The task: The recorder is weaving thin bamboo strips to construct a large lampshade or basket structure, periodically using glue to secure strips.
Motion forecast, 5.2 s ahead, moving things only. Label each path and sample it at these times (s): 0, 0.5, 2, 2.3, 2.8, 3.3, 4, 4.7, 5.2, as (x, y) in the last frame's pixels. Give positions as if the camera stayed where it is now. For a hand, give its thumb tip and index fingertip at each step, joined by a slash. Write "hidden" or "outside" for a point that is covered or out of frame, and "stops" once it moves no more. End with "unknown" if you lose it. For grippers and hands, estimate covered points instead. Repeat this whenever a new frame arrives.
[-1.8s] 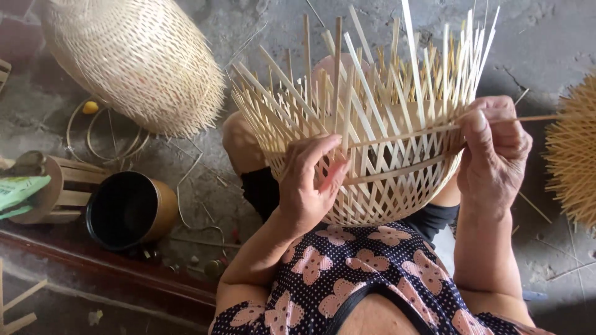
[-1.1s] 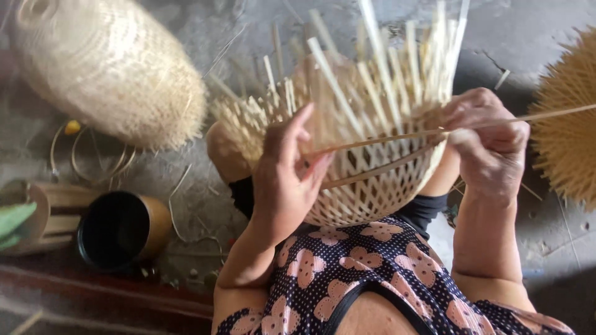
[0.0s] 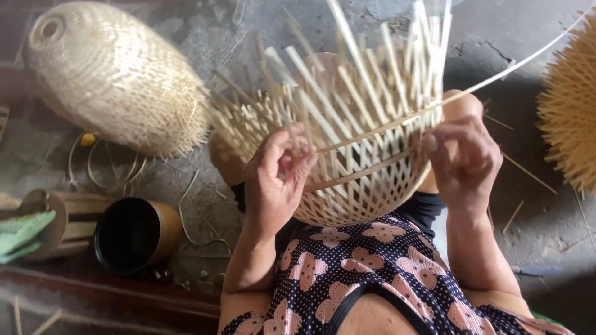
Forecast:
partly woven bamboo basket: (343, 140) (336, 142) (331, 147) (332, 145) (329, 145) (326, 146) (330, 145) (329, 143) (336, 143)
long thin bamboo strip: (445, 101) (431, 106) (407, 142) (424, 138) (425, 150) (426, 161) (442, 163) (419, 124) (401, 132)
left hand: (314, 152)/(301, 127) (315, 155)/(304, 131) (324, 157)/(301, 126) (318, 157)/(301, 130) (320, 159)/(300, 131) (317, 157)/(298, 133) (317, 160)/(300, 139) (333, 173)/(290, 132) (344, 174)/(289, 142)
right hand: (426, 138)/(428, 139) (424, 130)/(426, 131) (392, 151)/(398, 135) (349, 147)/(345, 122) (326, 145)/(330, 124) (325, 145)/(328, 133) (384, 147)/(382, 131) (366, 141)/(390, 127) (383, 136)/(400, 132)

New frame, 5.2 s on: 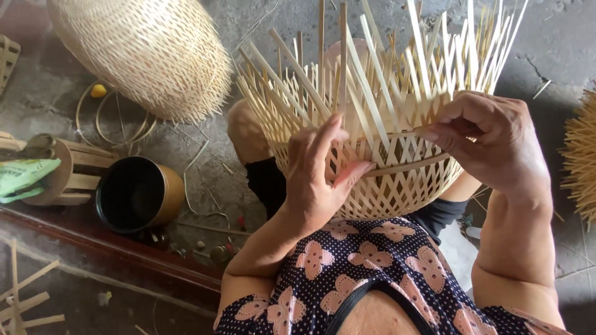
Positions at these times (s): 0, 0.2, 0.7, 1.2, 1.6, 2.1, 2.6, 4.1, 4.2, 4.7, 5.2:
long thin bamboo strip: (442, 128) (444, 129) (510, 111) (527, 132) (514, 201) (504, 222) (528, 117) (437, 122) (435, 122) stops
left hand: (374, 164)/(331, 121) (373, 165)/(340, 132) (369, 167)/(359, 131) (377, 159)/(380, 137) (389, 154)/(377, 148) (390, 155)/(376, 152) (382, 149)/(377, 142) (335, 129)/(319, 91) (339, 133)/(318, 98) (339, 131)/(330, 128) (353, 123)/(331, 89)
right hand: (422, 130)/(440, 127) (419, 135)/(440, 130) (449, 143)/(476, 141) (414, 130)/(427, 94) (390, 143)/(402, 111) (378, 141)/(395, 129) (450, 176)/(455, 164) (442, 123)/(460, 117) (442, 122)/(460, 118) (440, 125)/(458, 116) (442, 123)/(460, 124)

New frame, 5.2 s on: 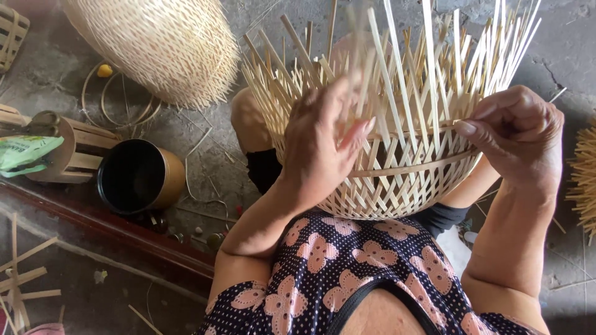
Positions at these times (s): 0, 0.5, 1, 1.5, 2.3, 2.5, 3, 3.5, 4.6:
partly woven bamboo basket: (380, 130) (378, 131) (382, 129) (382, 126) (380, 127) (383, 126) (387, 122) (384, 121) (367, 133)
long thin bamboo strip: (453, 126) (448, 125) (444, 127) (445, 124) (435, 126) (436, 127) (439, 123) (438, 118) (436, 127)
left hand: (372, 118)/(353, 80) (376, 120)/(359, 110) (387, 122)/(372, 91) (404, 112)/(384, 58) (398, 115)/(394, 96) (406, 109)/(407, 92) (433, 109)/(390, 23) (388, 100)/(378, 60) (346, 139)/(334, 130)
right hand: (464, 125)/(483, 127) (456, 125)/(476, 123) (455, 126)/(472, 126) (454, 125)/(473, 126) (446, 127)/(464, 127) (444, 127)/(465, 128) (447, 122)/(463, 119) (450, 120)/(465, 121) (404, 133)/(408, 127)

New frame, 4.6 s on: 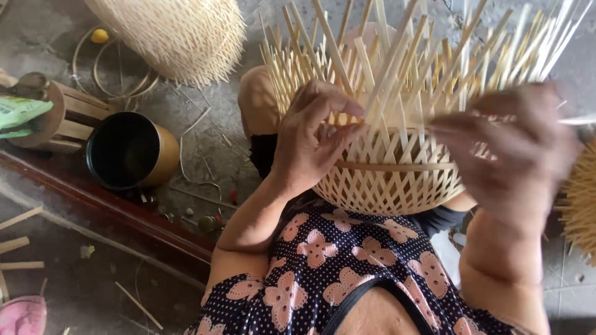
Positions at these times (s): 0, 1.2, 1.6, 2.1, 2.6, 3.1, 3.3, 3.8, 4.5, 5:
partly woven bamboo basket: (391, 123) (398, 114) (387, 132) (399, 117) (400, 125) (400, 125) (395, 124) (402, 123) (408, 125) (403, 127)
long thin bamboo strip: (466, 121) (508, 126) (522, 160) (542, 144) (535, 186) (525, 189) (536, 135) (550, 122) outside (595, 132)
left hand: (367, 128)/(357, 117) (273, 105)/(274, 88) (274, 116)/(270, 101) (396, 153)/(399, 134) (415, 155)/(409, 135) (402, 147)/(399, 144) (402, 147)/(400, 142) (417, 165)/(410, 164) (409, 161)/(399, 150) (416, 162)/(413, 142)
right hand: (429, 126)/(436, 120) (537, 130)/(530, 111) (529, 134)/(523, 105) (506, 124)/(529, 109) (421, 135)/(435, 109) (451, 152)/(454, 152) (435, 165)/(441, 156) (458, 136)/(476, 132) (445, 177)/(464, 167) (450, 161)/(474, 165)

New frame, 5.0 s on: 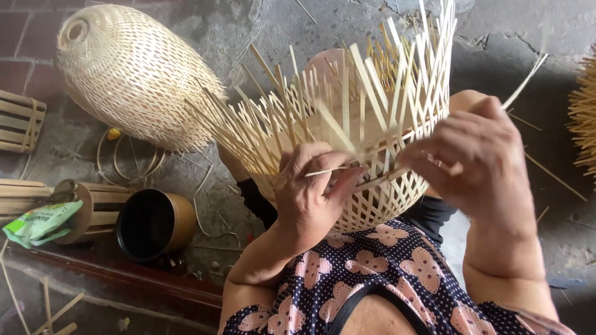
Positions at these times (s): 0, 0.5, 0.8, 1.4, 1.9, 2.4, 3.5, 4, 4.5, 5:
partly woven bamboo basket: (340, 141) (340, 141) (343, 140) (346, 136) (350, 136) (356, 135) (350, 140) (349, 146) stops
long thin bamboo strip: (510, 100) (456, 93) (473, 89) (473, 87) (531, 68) (519, 79) (393, 144) (396, 142) stops
left hand: (363, 169)/(347, 154) (362, 169)/(352, 158) (361, 170)/(357, 161) (366, 165)/(354, 145) (360, 166)/(363, 150) (366, 173)/(355, 161) (347, 170)/(316, 157) (319, 150)/(309, 143) (326, 148)/(309, 142) (341, 140)/(303, 110)
right hand: (394, 160)/(416, 158) (394, 147)/(398, 132) (391, 148)/(392, 133) (395, 145)/(396, 136) (396, 174)/(403, 148) (388, 157)/(396, 147) (397, 147)/(414, 143) (402, 143)/(419, 143) (401, 141)/(421, 142) (402, 141)/(424, 141)

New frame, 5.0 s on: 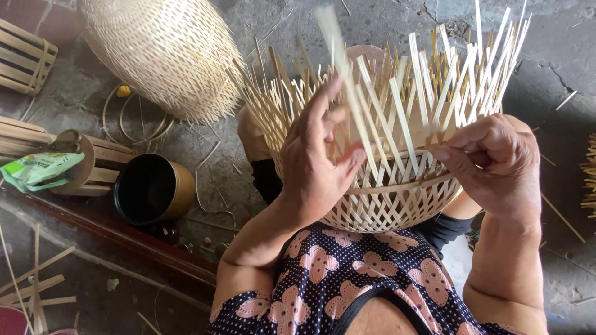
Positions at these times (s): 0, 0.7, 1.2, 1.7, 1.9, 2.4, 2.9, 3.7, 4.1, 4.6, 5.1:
partly woven bamboo basket: (377, 144) (379, 144) (378, 143) (378, 140) (375, 141) (378, 142) (373, 140) (376, 138) (380, 140) (409, 134) (416, 147)
long thin bamboo strip: (428, 147) (426, 147) (426, 146) (425, 144) (423, 147) (418, 148) (419, 147) (438, 149) (426, 150) outside outside
left hand: (372, 138)/(342, 99) (382, 137)/(367, 105) (387, 141)/(374, 117) (394, 134)/(385, 122) (410, 146)/(398, 116) (405, 140)/(393, 118) (415, 147)/(401, 140) (416, 140)/(413, 129) (411, 153)/(416, 137) (411, 163)/(422, 142) (392, 170)/(398, 150)
right hand: (434, 149)/(457, 153) (431, 148)/(454, 153) (433, 149)/(451, 149) (432, 150)/(449, 151) (427, 150)/(447, 150) (426, 150)/(447, 150) (420, 153)/(439, 145) (422, 154)/(438, 148) (429, 156)/(441, 152) (437, 151)/(440, 152) (525, 136)/(528, 141)

